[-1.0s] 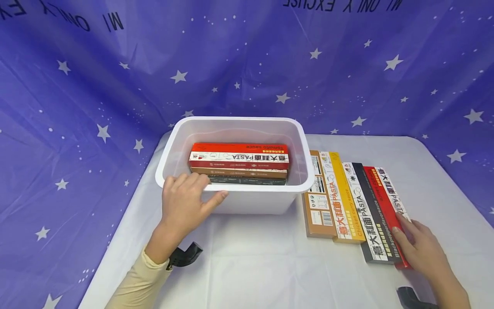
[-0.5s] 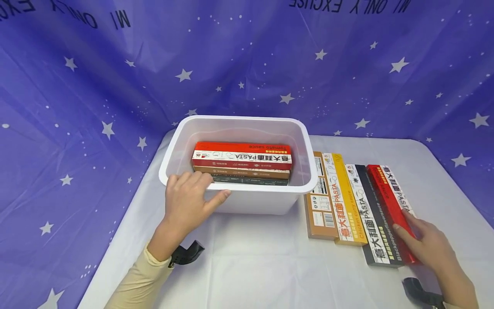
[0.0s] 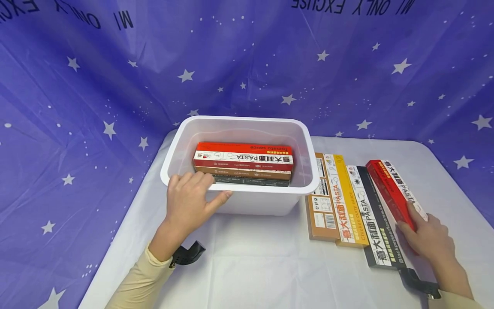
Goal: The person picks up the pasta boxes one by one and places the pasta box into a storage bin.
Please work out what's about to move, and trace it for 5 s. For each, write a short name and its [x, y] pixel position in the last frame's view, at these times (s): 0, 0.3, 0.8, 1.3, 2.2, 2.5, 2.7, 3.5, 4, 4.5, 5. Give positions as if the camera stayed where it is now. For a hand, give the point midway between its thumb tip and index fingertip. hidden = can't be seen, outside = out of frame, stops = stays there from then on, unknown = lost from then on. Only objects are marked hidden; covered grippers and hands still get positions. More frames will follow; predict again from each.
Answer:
red tomato sauce pasta box: [398, 197] [398, 197] [404, 188] [399, 156] [291, 118] [257, 128] [248, 131] [239, 140] stops
right hand: [407, 211] [405, 210] [415, 203] [412, 168] [314, 133] [284, 137] [273, 139] [252, 146] [246, 147] [246, 147] [251, 148]

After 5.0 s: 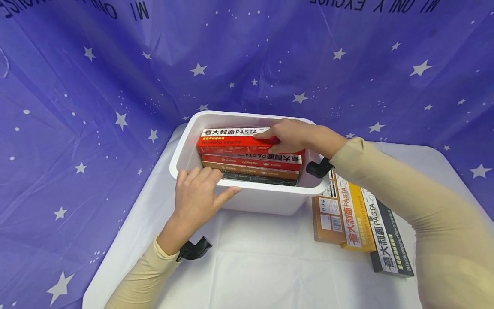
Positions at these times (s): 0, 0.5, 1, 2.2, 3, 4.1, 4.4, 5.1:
black pepper sauce pasta box: [382, 221] [382, 221] [382, 221] [382, 221] [382, 221] [387, 205] stops
right hand: [261, 146] [263, 142] [278, 132] [410, 194] [383, 223] [393, 221] [400, 221] [401, 224]

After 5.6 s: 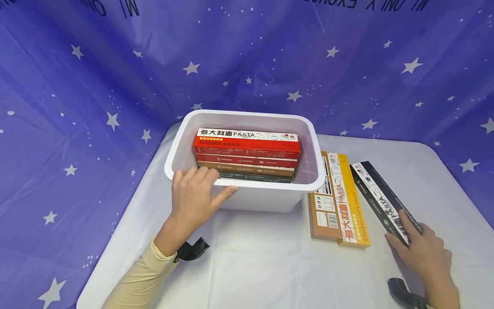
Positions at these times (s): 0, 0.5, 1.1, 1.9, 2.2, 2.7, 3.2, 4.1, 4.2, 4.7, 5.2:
black pepper sauce pasta box: [385, 203] [387, 197] [390, 154] [298, 127] [271, 141] [243, 161] [245, 166] [244, 169] [245, 169] [246, 173] [246, 174]
right hand: [396, 222] [396, 212] [408, 170] [327, 143] [299, 151] [266, 166] [254, 171] [247, 174] [249, 175] [255, 178] [258, 175]

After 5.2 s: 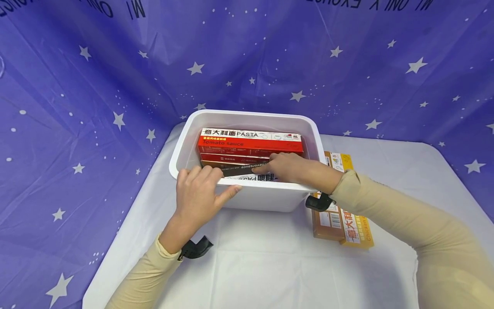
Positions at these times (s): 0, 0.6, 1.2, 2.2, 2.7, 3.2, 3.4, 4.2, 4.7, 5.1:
yellow curry sauce pasta box: [354, 216] [354, 216] [354, 216] [354, 216] [354, 216] [354, 216] [354, 216] [354, 216] [357, 189] [363, 182]
right hand: [261, 175] [260, 176] [259, 175] [345, 161] [355, 185] [350, 200] [349, 204] [346, 205] [355, 204] [365, 202]

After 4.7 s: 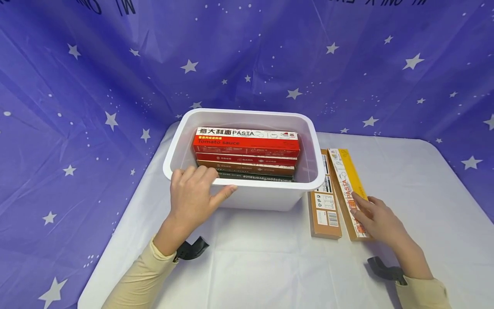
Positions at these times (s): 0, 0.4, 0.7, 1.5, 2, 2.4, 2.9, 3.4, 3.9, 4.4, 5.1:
yellow curry sauce pasta box: [351, 191] [358, 183] [359, 182] [359, 181] [359, 180] [365, 163] [353, 128] [300, 120] [254, 140] [237, 155] [238, 162]
right hand: [352, 202] [362, 200] [367, 198] [365, 198] [368, 195] [377, 178] [373, 144] [326, 139] [284, 152] [263, 164] [255, 169]

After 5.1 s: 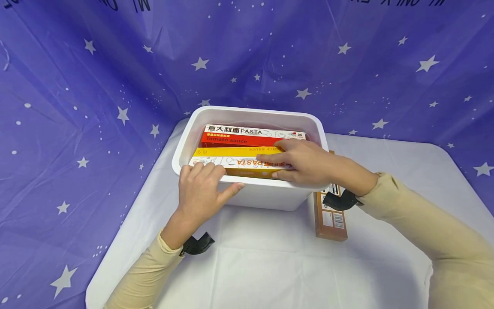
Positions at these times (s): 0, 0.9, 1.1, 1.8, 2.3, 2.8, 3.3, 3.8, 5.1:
yellow curry sauce pasta box: [249, 160] [251, 166] [252, 166] [252, 170] stops
right hand: [263, 168] [262, 174] [264, 175] [264, 179] [264, 174] [279, 156] [337, 150] [349, 174] [321, 198]

